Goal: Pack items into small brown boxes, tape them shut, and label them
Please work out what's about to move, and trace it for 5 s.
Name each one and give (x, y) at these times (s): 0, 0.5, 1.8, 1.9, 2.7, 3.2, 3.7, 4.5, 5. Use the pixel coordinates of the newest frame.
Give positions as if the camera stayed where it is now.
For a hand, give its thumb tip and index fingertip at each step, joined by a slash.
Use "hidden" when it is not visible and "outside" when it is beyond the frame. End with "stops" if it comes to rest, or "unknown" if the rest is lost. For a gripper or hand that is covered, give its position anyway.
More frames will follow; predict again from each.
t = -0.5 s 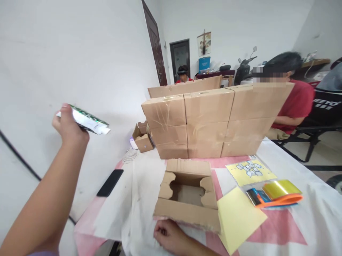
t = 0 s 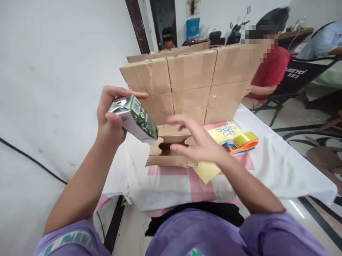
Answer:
small brown cardboard box: (172, 149) (174, 154) (173, 159) (172, 159) (172, 159) (172, 153) (170, 153) (171, 163) (171, 163)
green and white carton: (135, 119) (164, 137) (164, 155) (164, 156) (174, 151) hidden hidden hidden hidden
orange and blue tape dispenser with yellow tape: (242, 144) (242, 144) (242, 144) (242, 144) (242, 144) (242, 144) (239, 145) (221, 176) (233, 167)
left hand: (114, 113)/(132, 101) (163, 143)/(157, 131) (154, 147)/(154, 136) (154, 147)/(154, 136) (144, 142)/(156, 139) (153, 154)/(146, 143) (152, 153)/(147, 146) (214, 181)/(209, 176) (231, 202)/(220, 200)
right hand: (168, 154)/(161, 134) (160, 147)/(166, 132) unknown

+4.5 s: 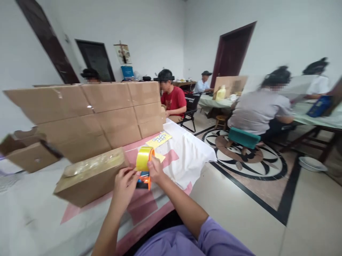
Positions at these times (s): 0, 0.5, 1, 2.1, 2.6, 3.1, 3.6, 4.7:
orange and blue tape dispenser with yellow tape: (144, 166) (154, 157) hidden (132, 161) stops
strip of clear tape: hidden hidden hidden hidden (93, 161) (93, 162) (83, 146) (110, 156)
left hand: (140, 173)/(140, 174) (150, 180)/(148, 187) (118, 204)/(118, 203) (122, 214)/(116, 203) (96, 190)/(88, 178) (99, 183)/(84, 172) (99, 185)/(86, 175) (106, 181)/(87, 172)
right hand: (146, 161)/(145, 167) (163, 143)/(158, 152) unknown

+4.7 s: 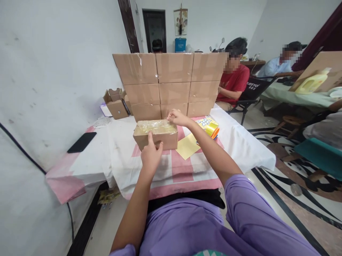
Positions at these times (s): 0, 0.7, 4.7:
strip of clear tape: (167, 124) (156, 113) hidden
left hand: (162, 143)/(151, 130) (168, 141)/(162, 129) (140, 128)/(140, 119)
right hand: (167, 119)/(171, 121) (154, 106)/(159, 110) (181, 135)/(180, 134)

